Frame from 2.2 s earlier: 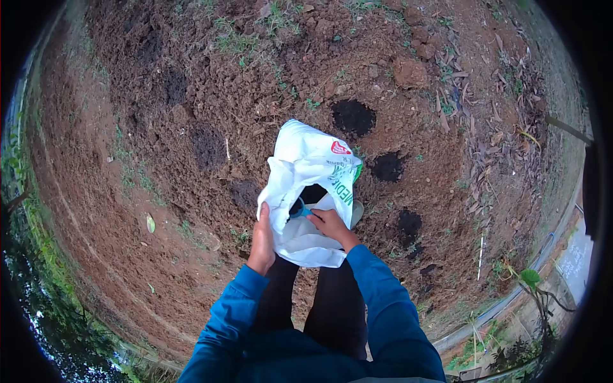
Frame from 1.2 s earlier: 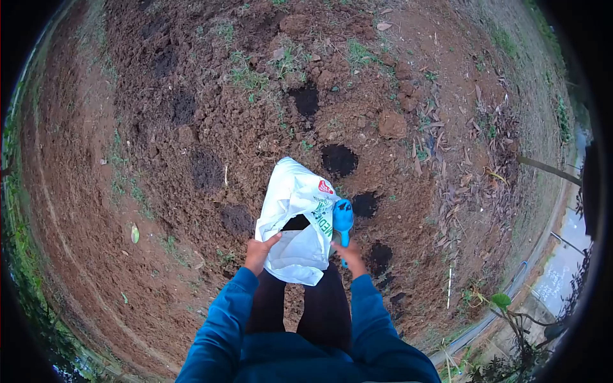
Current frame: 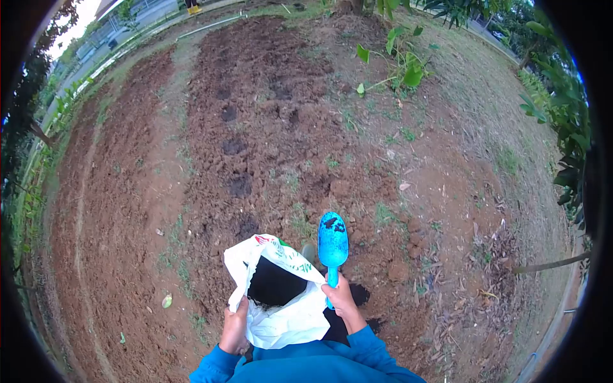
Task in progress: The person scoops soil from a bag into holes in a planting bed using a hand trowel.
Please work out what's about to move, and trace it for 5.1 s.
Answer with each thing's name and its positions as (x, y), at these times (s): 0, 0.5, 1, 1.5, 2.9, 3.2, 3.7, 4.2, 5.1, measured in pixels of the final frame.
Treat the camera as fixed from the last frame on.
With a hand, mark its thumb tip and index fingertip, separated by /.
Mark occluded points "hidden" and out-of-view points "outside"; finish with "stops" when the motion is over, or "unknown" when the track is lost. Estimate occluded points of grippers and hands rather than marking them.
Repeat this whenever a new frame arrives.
white plastic soil bag: (278, 292) (282, 167) (304, 145) (295, 149) (273, 152) (278, 151) (278, 162) (272, 162) (267, 162)
blue hand trowel: (332, 249) (327, 163) hidden hidden (283, 189) (284, 175) (328, 153) (337, 142) (287, 206)
left hand: (244, 298)/(248, 293) (245, 160)/(254, 162) (282, 153)/(287, 155) (273, 161)/(277, 165) (240, 165)/(247, 171) (241, 158)/(250, 161) (235, 163)/(242, 168) (230, 169)/(237, 176) (242, 176)/(249, 181)
right hand: (322, 286)/(325, 280) (349, 184)/(355, 180) (302, 194)/(305, 192) (329, 183)/(332, 187) (284, 191)/(291, 196) (296, 177)/(303, 186) (340, 154)/(341, 165) (350, 144)/(357, 155) (286, 209)/(295, 212)

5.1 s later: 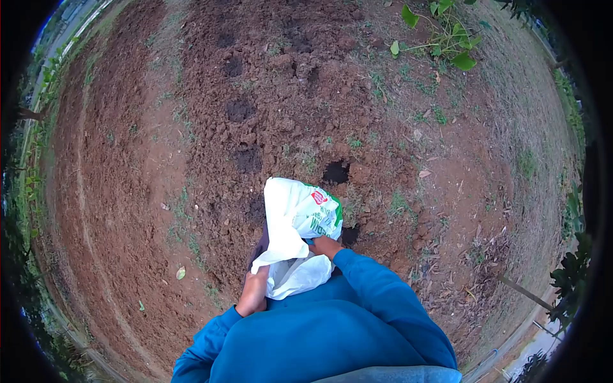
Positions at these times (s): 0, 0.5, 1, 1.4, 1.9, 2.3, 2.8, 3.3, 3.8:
blue hand trowel: (308, 241) (321, 247) (361, 178) (356, 188) (333, 209) (317, 223) (300, 238) (325, 249) (348, 157)
left hand: (267, 263)/(274, 258) (264, 254)/(272, 253) (264, 259)/(272, 254) (261, 259)/(268, 254) (277, 266)/(281, 263) (283, 275)/(282, 266) (274, 275)/(273, 263) stops
right hand: (308, 248)/(316, 247) (325, 249)/(332, 256) (374, 181)/(374, 194) (374, 193)/(377, 201) (311, 225)/(312, 220) (309, 240)/(313, 236) (306, 242)/(313, 244) (338, 253)/(336, 255) (364, 166)/(362, 177)

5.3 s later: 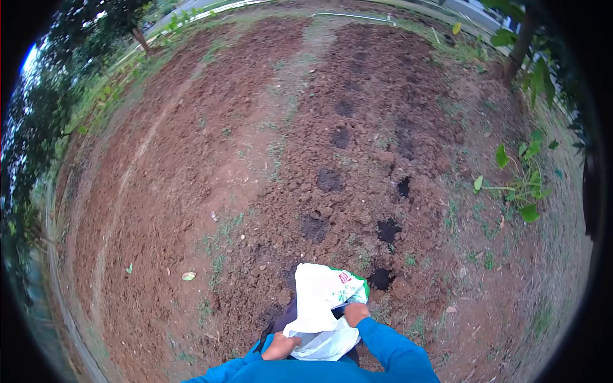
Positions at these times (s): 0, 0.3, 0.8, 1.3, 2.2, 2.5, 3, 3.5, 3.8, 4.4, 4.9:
white plastic soil bag: (324, 309) (309, 303) (294, 301) (294, 305) (308, 306) (312, 309) (315, 308) (314, 307) (320, 308) (320, 315) (245, 279)
blue hand trowel: hidden hidden hidden (323, 296) (371, 291) (402, 231) (364, 291) (355, 311) (360, 309) (368, 318) (289, 262)
left hand: (301, 341)/(302, 331) (301, 346)/(304, 336) (297, 348)/(300, 338) (285, 341)/(284, 331) (289, 339)/(289, 328) (286, 343)/(287, 330) (285, 340)/(288, 329) (294, 342)/(296, 332) (303, 343)/(308, 331) (300, 338)/(304, 329) (221, 288)/(227, 284)
right hand: (349, 313)/(350, 313) (338, 299)/(338, 292) (327, 303)/(329, 299) (316, 307)/(327, 308) (380, 299)/(377, 307) (408, 238)/(408, 249) (371, 305)/(372, 310) (338, 321)/(335, 321) (341, 328)/(338, 323) (350, 342)/(353, 330) (276, 290)/(282, 280)

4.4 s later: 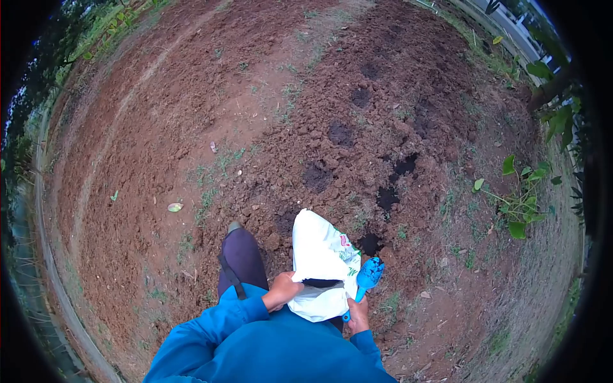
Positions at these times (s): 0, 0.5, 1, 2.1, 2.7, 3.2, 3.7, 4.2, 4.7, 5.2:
white plastic soil bag: (323, 265) (249, 213) (153, 170) (119, 140) (96, 169) (75, 205) (79, 233) (76, 235) (77, 251) (68, 277)
blue hand trowel: (368, 278) (301, 202) (188, 149) (129, 122) (102, 141) (77, 183) (79, 214) (81, 215) (85, 228) (66, 255)
left hand: (302, 287)/(305, 278) (221, 219)/(228, 216) (131, 171)/(136, 172) (104, 152)/(108, 151) (89, 179)/(93, 178) (69, 218)/(72, 217) (77, 246)/(81, 248) (68, 245)/(72, 245) (66, 262)/(70, 260) (64, 285)/(69, 284)
right hand: (346, 300)/(350, 288) (281, 230)/(289, 221) (186, 175)/(193, 171) (135, 128)/(136, 127) (105, 152)/(108, 148) (83, 187)/(84, 185) (81, 219)/(84, 217) (83, 225)/(87, 221) (88, 243)/(90, 238) (70, 265)/(72, 260)

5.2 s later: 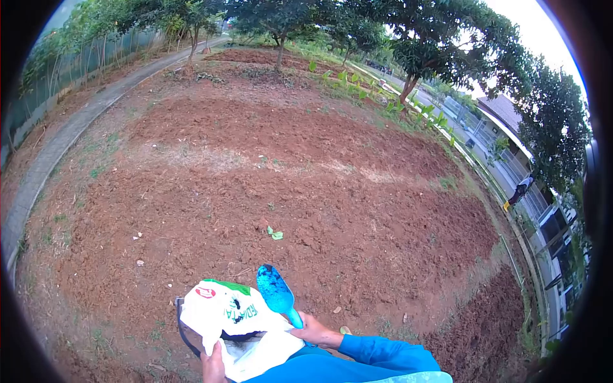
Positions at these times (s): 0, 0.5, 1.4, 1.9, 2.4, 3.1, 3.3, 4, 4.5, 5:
white plastic soil bag: (235, 327) (175, 322) (107, 306) (39, 290) hidden hidden hidden (11, 200) (19, 183) (22, 177)
blue hand trowel: (278, 294) (205, 299) (125, 287) (54, 265) (34, 279) hidden hidden (17, 189) (25, 173) (27, 165)
left hand: (218, 341)/(219, 338) (149, 332)/(161, 336) (96, 318)/(100, 317) unknown
right hand: (285, 330)/(287, 320) (212, 330)/(215, 322) (122, 314)/(130, 309) (58, 289)/(62, 284) (37, 292)/(39, 290) unknown

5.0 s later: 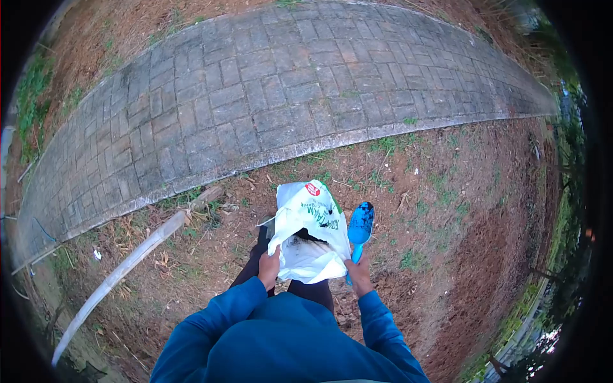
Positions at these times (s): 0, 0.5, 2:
white plastic soil bag: (309, 232) (304, 193) hidden
blue hand trowel: (360, 230) (331, 195) hidden
left hand: (278, 247)/(282, 249) (296, 211)/(296, 215) (220, 356)/(217, 349)
right hand: (346, 262)/(350, 255) (349, 202)/(347, 192) (222, 306)/(218, 301)

